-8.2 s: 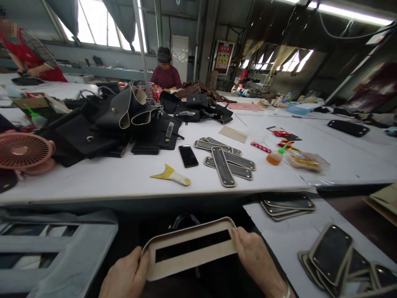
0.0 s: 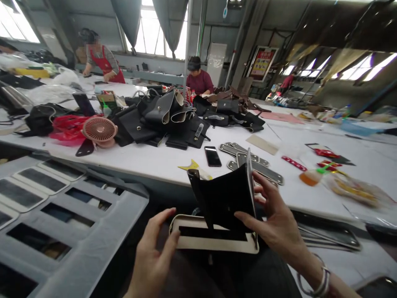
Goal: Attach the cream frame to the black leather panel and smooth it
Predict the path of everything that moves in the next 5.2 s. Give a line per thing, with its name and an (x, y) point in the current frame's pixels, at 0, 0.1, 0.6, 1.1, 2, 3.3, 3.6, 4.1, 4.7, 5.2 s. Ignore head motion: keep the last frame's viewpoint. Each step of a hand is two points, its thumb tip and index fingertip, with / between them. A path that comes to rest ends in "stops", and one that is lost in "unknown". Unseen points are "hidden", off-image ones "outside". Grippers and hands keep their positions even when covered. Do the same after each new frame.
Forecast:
black leather bag with cream frame: (213, 237) (213, 237) (205, 239) (196, 249) (207, 259) (196, 264) (194, 265) (199, 269) (202, 272) (201, 272)
black leather insert with cream-edged panel: (228, 195) (228, 199) (225, 213) (214, 231) (215, 235) (214, 232) (213, 231) (216, 235) stops
left hand: (177, 231)/(174, 213) (165, 227)/(164, 216) (167, 228)/(175, 225) (167, 224)/(181, 221) (169, 222)/(186, 219) (169, 223)/(180, 216) (169, 225)/(177, 216) (167, 226)/(178, 219) (167, 229)/(176, 223) (168, 227)/(178, 225)

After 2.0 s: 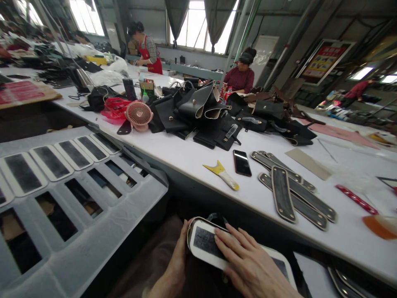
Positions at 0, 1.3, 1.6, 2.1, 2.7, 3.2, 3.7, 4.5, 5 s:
black leather bag with cream frame: (220, 273) (207, 273) (205, 272) (211, 280) (213, 285) (212, 285) (220, 285) (220, 238) (210, 229)
black leather insert with cream-edged panel: (239, 255) (239, 252) (237, 250) (241, 255) (242, 254) (244, 256) (244, 258) (237, 252) (234, 247)
left hand: (189, 220)/(205, 223) (188, 221)/(199, 217) (187, 222)/(195, 215) (186, 223)/(196, 220) (184, 226)/(194, 222) (186, 225)/(196, 225) (194, 226)/(195, 219) (211, 231)/(230, 231) (269, 287)/(297, 291)
right hand: (232, 265)/(213, 239) (208, 242)/(199, 225) (203, 243)/(196, 227) (207, 246)/(197, 229) (202, 240)/(198, 231) (202, 243)/(198, 229) (202, 242)/(197, 226) (271, 254)/(260, 262) (267, 246)/(254, 250)

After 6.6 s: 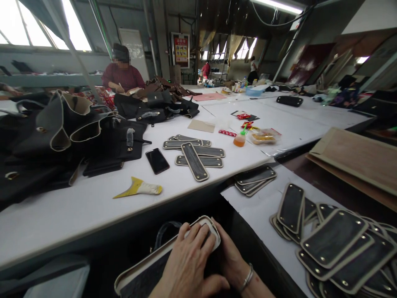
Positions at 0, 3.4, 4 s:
black leather bag with cream frame: (156, 258) (174, 252) (173, 263)
black leather insert with cream-edged panel: (167, 267) (174, 260) (173, 267)
left hand: (234, 292)/(221, 237) (183, 239)/(193, 227) (186, 240)/(196, 228)
right hand: (212, 219)/(200, 226) (170, 232)/(173, 234) (193, 224)/(200, 229)

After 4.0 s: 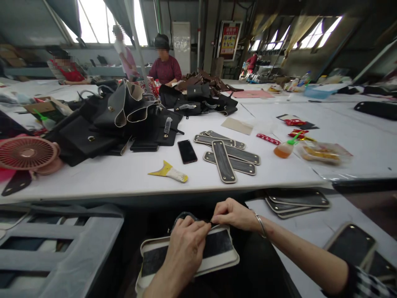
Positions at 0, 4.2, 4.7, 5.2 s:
black leather bag with cream frame: (189, 248) (181, 248) (180, 249) (186, 268)
black leather insert with cream-edged panel: (189, 252) (159, 260) (177, 255) (185, 252)
left hand: (204, 234)/(216, 227) (183, 217)/(181, 219) (166, 217)/(170, 231) (161, 241)/(161, 251)
right hand: (213, 222)/(219, 229) (142, 248)/(139, 245) (170, 238)/(162, 231) (200, 230)/(190, 226)

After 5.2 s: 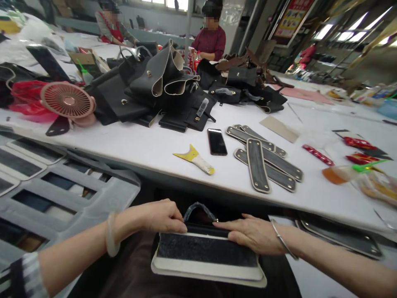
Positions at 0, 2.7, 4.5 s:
black leather bag with cream frame: (208, 269) (201, 266) (204, 279)
left hand: (184, 230)/(181, 240) (244, 268)/(245, 272) unknown
right hand: (228, 234)/(213, 224) (261, 278)/(252, 273) (198, 290)/(200, 282)

